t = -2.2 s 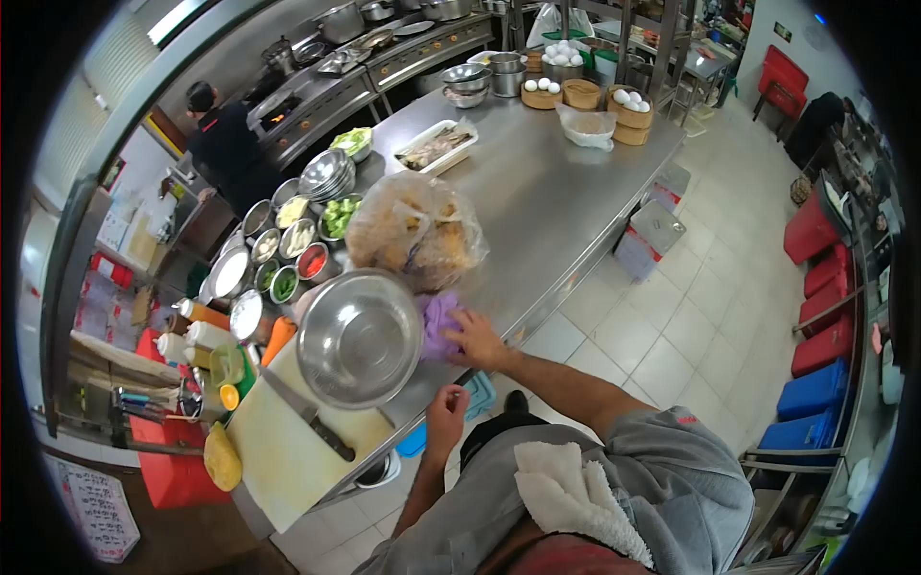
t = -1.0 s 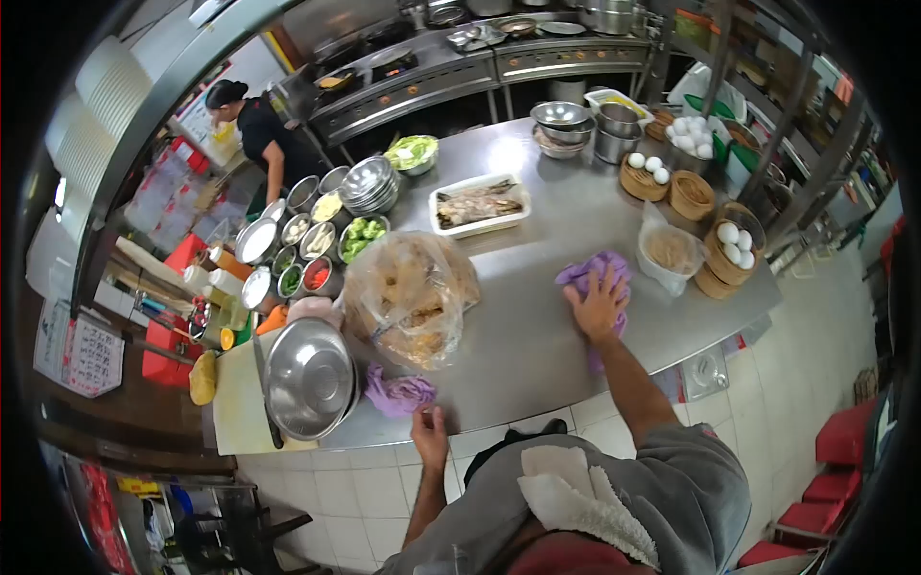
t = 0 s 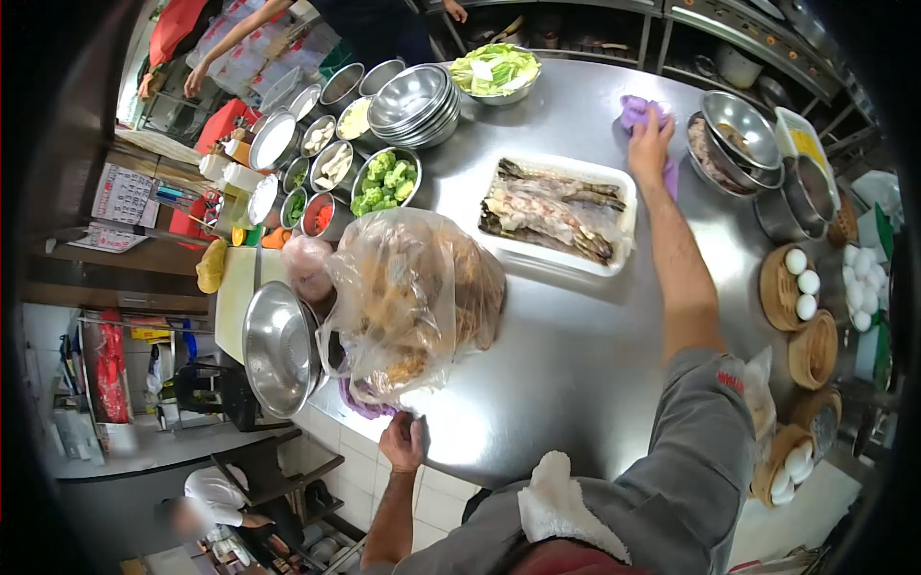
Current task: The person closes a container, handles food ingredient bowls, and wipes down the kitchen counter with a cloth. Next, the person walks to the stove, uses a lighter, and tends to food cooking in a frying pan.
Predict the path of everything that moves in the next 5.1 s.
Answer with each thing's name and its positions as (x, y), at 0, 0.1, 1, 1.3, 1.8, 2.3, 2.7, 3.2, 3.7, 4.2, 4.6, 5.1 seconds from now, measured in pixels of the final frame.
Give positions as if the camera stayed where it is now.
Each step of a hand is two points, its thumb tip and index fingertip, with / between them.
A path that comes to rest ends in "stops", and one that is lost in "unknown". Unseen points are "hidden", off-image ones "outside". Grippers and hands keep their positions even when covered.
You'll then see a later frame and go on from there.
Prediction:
purple cloth: (646, 126) (649, 109) (654, 290) (544, 459) (365, 464) (294, 416) (282, 403) (277, 394) (268, 396) stops
white cutting board: (242, 299) (242, 299) (242, 299) (242, 299) (242, 299) (242, 299) (242, 299) (242, 299) (250, 310) (255, 308) stops
left hand: (417, 420)/(404, 412) (415, 421)/(401, 413) (401, 426)/(398, 425) (408, 492)/(407, 490) (405, 532)/(410, 533) (375, 511)/(376, 511) (326, 457)/(331, 458) (226, 358)/(227, 354) (212, 317)/(209, 310) (216, 315)/(212, 308) stops
right hand: (637, 116)/(651, 99) (641, 96)/(663, 83) (642, 284)/(646, 259) (528, 451)/(537, 436) (378, 460)/(360, 455) (310, 419)/(297, 411) (299, 409)/(288, 400) (291, 401)/(282, 390) (268, 381)/(263, 371) stops

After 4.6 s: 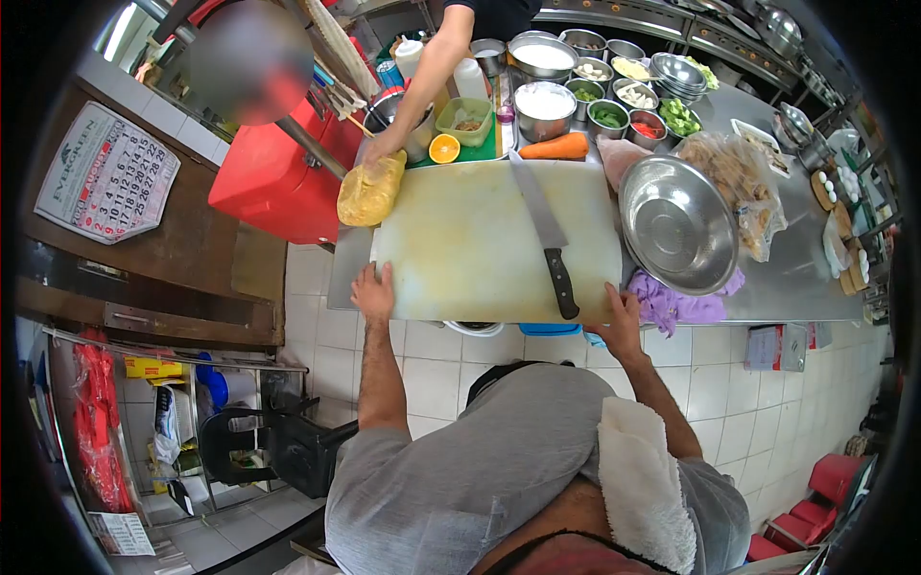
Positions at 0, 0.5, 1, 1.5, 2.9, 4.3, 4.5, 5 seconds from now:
purple cloth: (659, 302) (659, 302) (669, 306) (665, 302) (817, 303) (807, 267) (798, 277) (748, 291)
purple cloth: (727, 285) (727, 285) (727, 285) (727, 285) (736, 268) (769, 251) stops
white cutting board: (498, 241) (496, 241) (473, 239) (480, 241) stops
left hand: (389, 264)/(373, 262) (383, 265)/(375, 262) (364, 273)/(348, 266) (426, 244)/(410, 232) (753, 279)/(751, 258) (771, 286)/(752, 284) (738, 293)/(706, 294) (680, 302)/(649, 297)
right hand: (587, 326)/(608, 282) (584, 325)/(603, 285) (612, 310)/(626, 285) (630, 305)/(639, 290) (804, 298)/(811, 287) (801, 282)/(801, 267) (790, 293)/(791, 277) (736, 311)/(734, 296)

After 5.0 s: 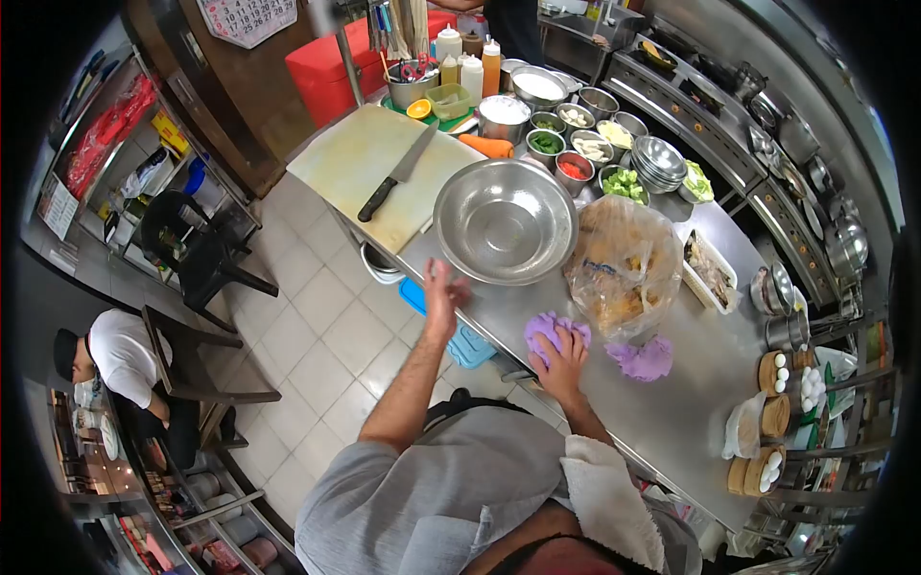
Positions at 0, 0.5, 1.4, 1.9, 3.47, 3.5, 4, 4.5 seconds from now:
purple cloth: (555, 338) (560, 328) (607, 407) (676, 454) (746, 360) stops
purple cloth: (642, 358) (642, 358) (642, 358) (642, 358) (660, 366) (659, 370) (646, 383) (646, 383)
white tray of seafood: (709, 270) (709, 270) (709, 270) (709, 270) (709, 270) (709, 270) (705, 266) (697, 241)
left hand: (442, 260)/(439, 259) (380, 211)/(366, 194) (388, 326)/(390, 317) (463, 370)/(461, 365) (659, 389)/(659, 370) (659, 392)/(659, 374) (600, 399)/(590, 386) (464, 480)/(458, 477)
right hand: (535, 354)/(539, 335) (538, 344)/(544, 324) (589, 396)/(611, 387) (669, 452)/(685, 443) (740, 361)/(749, 347) (743, 357)/(752, 342) (727, 295)/(722, 290) (704, 441)/(693, 424)

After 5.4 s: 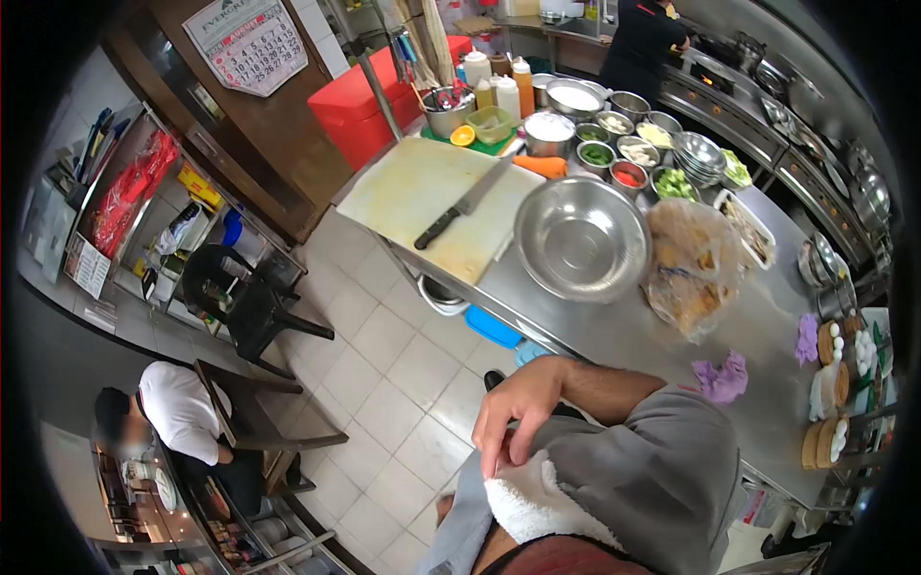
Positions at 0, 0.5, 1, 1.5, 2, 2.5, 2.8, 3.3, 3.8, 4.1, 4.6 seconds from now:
left hand: (454, 479)/(455, 477) (389, 422)/(390, 425) (361, 404)/(355, 397) (282, 312)/(283, 313) (282, 313)/(283, 315) (271, 243)/(273, 244) (264, 199)/(265, 201) (286, 188)/(287, 189) (309, 138)/(309, 141) (332, 105)/(334, 108) (345, 103)/(345, 106)
right hand: (518, 466)/(504, 471) (265, 205)/(256, 205) (253, 180)/(243, 163) (215, 155)/(214, 153) (215, 117)/(212, 114) (222, 110)/(222, 105) (226, 96)/(224, 92) (257, 65)/(256, 61) (281, 45)/(280, 43) (295, 37)/(293, 35) (335, 15)/(334, 12)

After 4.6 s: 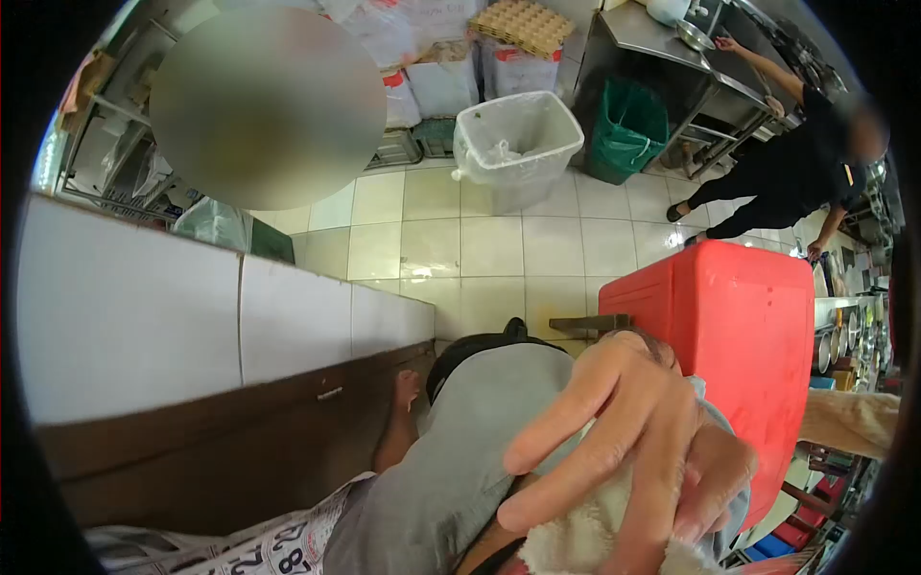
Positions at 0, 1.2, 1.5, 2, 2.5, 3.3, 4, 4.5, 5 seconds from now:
left hand: (416, 370)/(414, 369) (428, 176)/(424, 179) (454, 186)/(451, 185) (587, 153)/(586, 154) (637, 208)/(638, 209) (738, 263)/(736, 265) (790, 261)/(787, 262) (775, 197)/(771, 196) (789, 219)/(784, 219)
right hand: (679, 510)/(671, 530) outside outside (798, 145)/(784, 68) (827, 251)/(818, 241) (826, 324)/(825, 332) unknown

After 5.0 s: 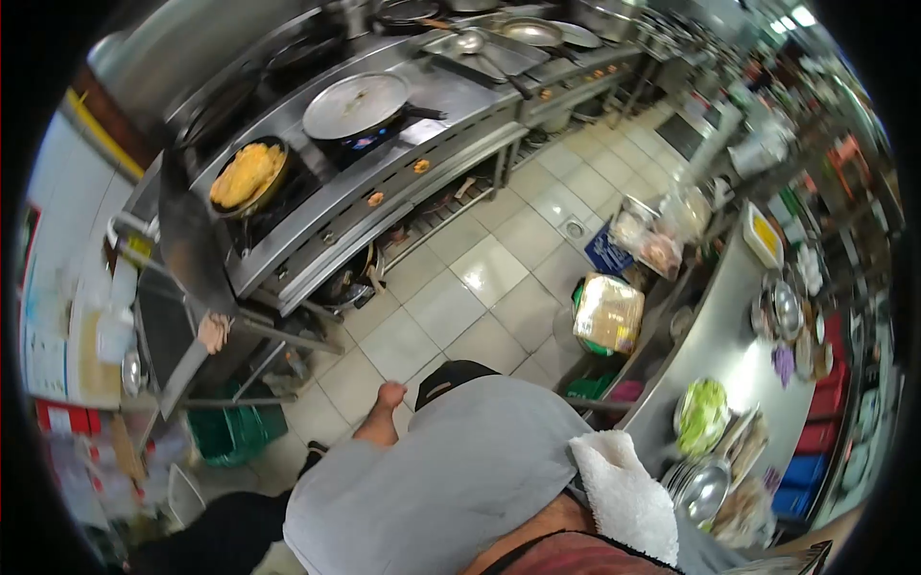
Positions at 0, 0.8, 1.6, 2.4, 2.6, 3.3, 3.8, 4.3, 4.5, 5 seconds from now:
long black lighter: hidden hidden (521, 109) (470, 58) (456, 54) (462, 71) (491, 69) (496, 65) (496, 67) (502, 97)
long-handled metal ladle: (494, 65) (494, 65) (494, 65) (493, 59) (507, 49) outside outside outside outside outside
left hand: (410, 381)/(407, 384) (463, 319)/(456, 321) (453, 229)/(449, 229) (498, 69)/(486, 68) (478, 60)/(473, 63) (475, 68)/(456, 80) (501, 68)/(484, 78) (506, 65)/(491, 74) (507, 66)/(492, 76) (515, 95)/(498, 103)

